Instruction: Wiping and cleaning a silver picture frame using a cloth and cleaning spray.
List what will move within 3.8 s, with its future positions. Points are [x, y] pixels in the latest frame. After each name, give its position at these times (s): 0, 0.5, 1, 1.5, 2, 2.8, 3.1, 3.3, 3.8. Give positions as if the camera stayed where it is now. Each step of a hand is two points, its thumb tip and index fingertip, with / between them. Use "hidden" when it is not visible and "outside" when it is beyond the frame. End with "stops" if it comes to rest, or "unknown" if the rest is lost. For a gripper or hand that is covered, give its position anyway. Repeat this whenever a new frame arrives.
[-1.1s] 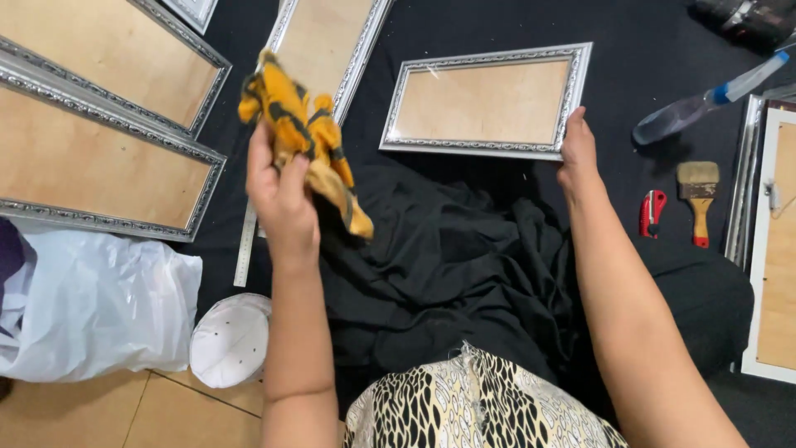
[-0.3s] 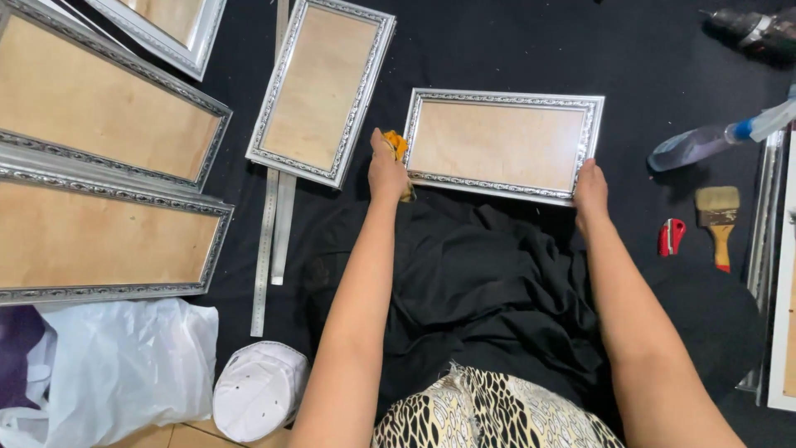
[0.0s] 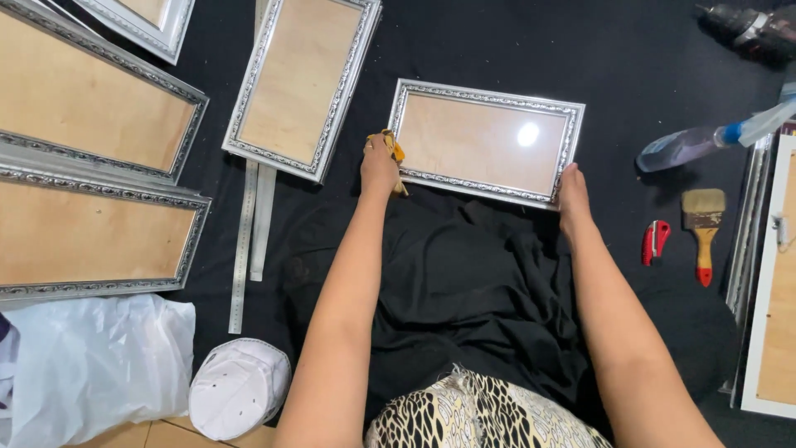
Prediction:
small silver picture frame: [480, 143] [473, 134] [474, 137] [462, 136] [459, 140] [463, 143] stops
yellow and black striped cloth: [394, 154] [376, 141] [375, 125] [463, 135] [400, 103] [390, 135] [519, 169] [484, 157] [463, 152]
left hand: [389, 160]/[382, 139] [381, 155]/[382, 124] [382, 128]/[380, 102] [493, 148]/[511, 127] [419, 111]/[414, 92] [402, 141]/[397, 126] [538, 202]/[548, 175] [479, 182]/[497, 163] [465, 167]/[474, 162]
right hand: [572, 155]/[560, 160] [560, 148]/[561, 152] [567, 155]/[557, 162] [557, 149]/[549, 155] [553, 151]/[545, 157] [562, 155]/[552, 164] [559, 157]/[548, 161] [561, 156]/[550, 159] [574, 153]/[561, 157]

